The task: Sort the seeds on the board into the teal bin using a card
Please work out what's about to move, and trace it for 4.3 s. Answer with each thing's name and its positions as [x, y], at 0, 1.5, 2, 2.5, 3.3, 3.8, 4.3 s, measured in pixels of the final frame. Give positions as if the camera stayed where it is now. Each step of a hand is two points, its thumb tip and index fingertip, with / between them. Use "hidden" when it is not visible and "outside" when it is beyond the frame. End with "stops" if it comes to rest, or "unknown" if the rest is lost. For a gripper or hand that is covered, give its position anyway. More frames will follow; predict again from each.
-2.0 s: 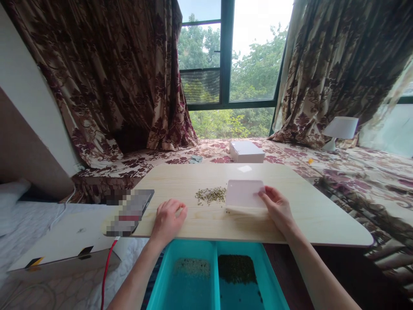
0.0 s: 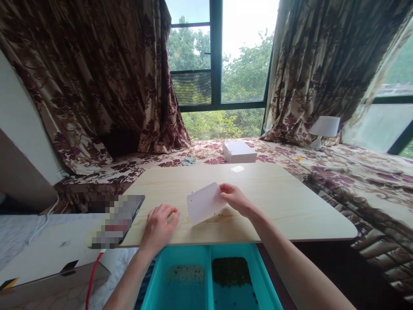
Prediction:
translucent white plastic card: [206, 203] [243, 188] [234, 190] [239, 193] [235, 196] [236, 191] [233, 194]
right hand: [224, 196]/[217, 192] [256, 187]/[257, 184] [245, 189]/[247, 185] [252, 192]/[252, 187] [248, 193]/[249, 189] stops

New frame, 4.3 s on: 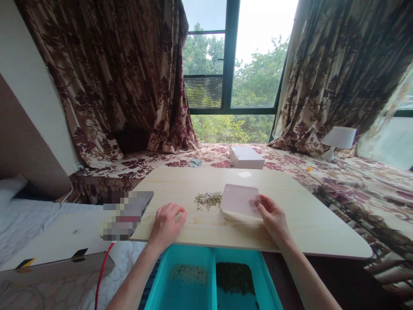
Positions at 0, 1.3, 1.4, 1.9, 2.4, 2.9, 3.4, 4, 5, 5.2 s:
translucent white plastic card: [241, 200] [242, 199] [241, 199] [240, 201] [243, 201] [239, 201] [244, 204] [243, 222] [234, 200] [231, 201]
right hand: [256, 199]/[255, 195] [256, 199]/[256, 195] [256, 199]/[255, 195] [256, 200]/[255, 195] [257, 199]/[257, 195] [255, 200]/[254, 196] [259, 202]/[258, 199] [258, 213]/[254, 212] [246, 197]/[247, 196] [245, 198]/[244, 197]

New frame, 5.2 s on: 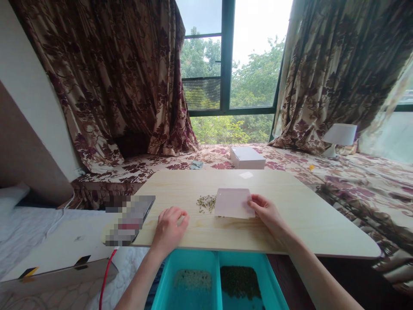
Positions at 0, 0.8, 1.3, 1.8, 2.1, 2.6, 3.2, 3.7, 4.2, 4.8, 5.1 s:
translucent white plastic card: [233, 202] [251, 203] [240, 201] [243, 204] [241, 204] [242, 200] [242, 203] [238, 204] [243, 202] [237, 200] [239, 201]
right hand: [247, 200]/[246, 198] [267, 200]/[265, 199] [253, 200]/[253, 199] [257, 201]/[257, 200] [255, 201]/[255, 200] [254, 197]/[253, 196] [255, 198]/[255, 198] [252, 200]/[252, 198] [255, 200]/[255, 198] [250, 197]/[250, 196] [251, 198]/[251, 197]

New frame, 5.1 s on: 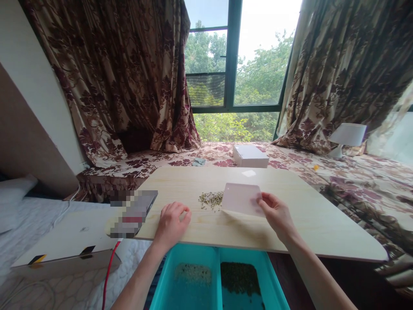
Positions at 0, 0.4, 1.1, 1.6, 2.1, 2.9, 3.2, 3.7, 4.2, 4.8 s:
translucent white plastic card: [242, 199] [243, 197] [243, 199] [238, 199] [223, 196] [194, 207] [195, 208] [207, 218] [232, 250] [255, 201]
left hand: [189, 211]/[189, 214] [189, 211]/[189, 214] [189, 212]/[189, 214] [189, 212]/[190, 214] [185, 207]/[187, 209] [171, 199]/[177, 207] [172, 199]/[177, 207] [175, 201]/[179, 207] [181, 204]/[183, 208] [189, 211]/[189, 213]
right hand: [255, 197]/[254, 195] [256, 195]/[256, 194] [256, 197]/[256, 196] [251, 197]/[251, 195] [238, 198]/[234, 193] [213, 201]/[207, 198] [214, 202]/[209, 200] [227, 210]/[220, 207] [255, 235]/[252, 231] [268, 202]/[268, 199]

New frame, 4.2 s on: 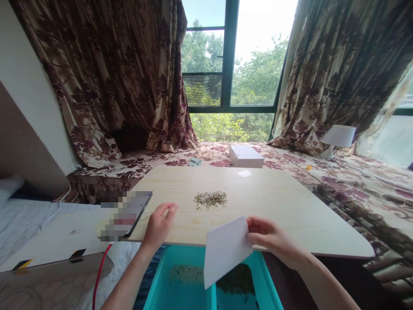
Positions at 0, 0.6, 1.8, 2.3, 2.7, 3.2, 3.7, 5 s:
translucent white plastic card: [226, 249] [250, 200] [243, 201] [243, 202] [244, 202] [244, 203] [241, 205] [238, 205]
left hand: [176, 204]/[178, 208] [185, 211]/[184, 213] stops
right hand: [249, 234]/[246, 230] [263, 201]/[263, 198] [257, 202]/[258, 198] [257, 202]/[257, 198] [258, 202]/[258, 198] [259, 202]/[259, 199] [256, 203]/[256, 200] [253, 204]/[252, 199]

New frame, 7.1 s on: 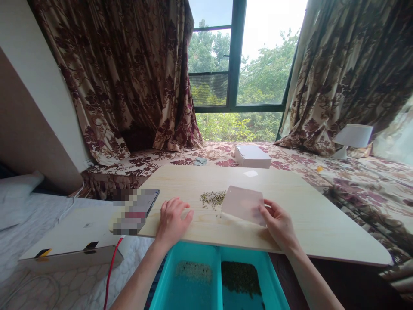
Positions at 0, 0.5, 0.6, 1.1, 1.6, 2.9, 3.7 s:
right hand: [258, 203]/[258, 200] [259, 203]/[258, 200] [259, 204]/[258, 200] [259, 203]/[259, 200] [259, 204]/[259, 202] [252, 211]/[253, 210] [255, 212]/[258, 210]

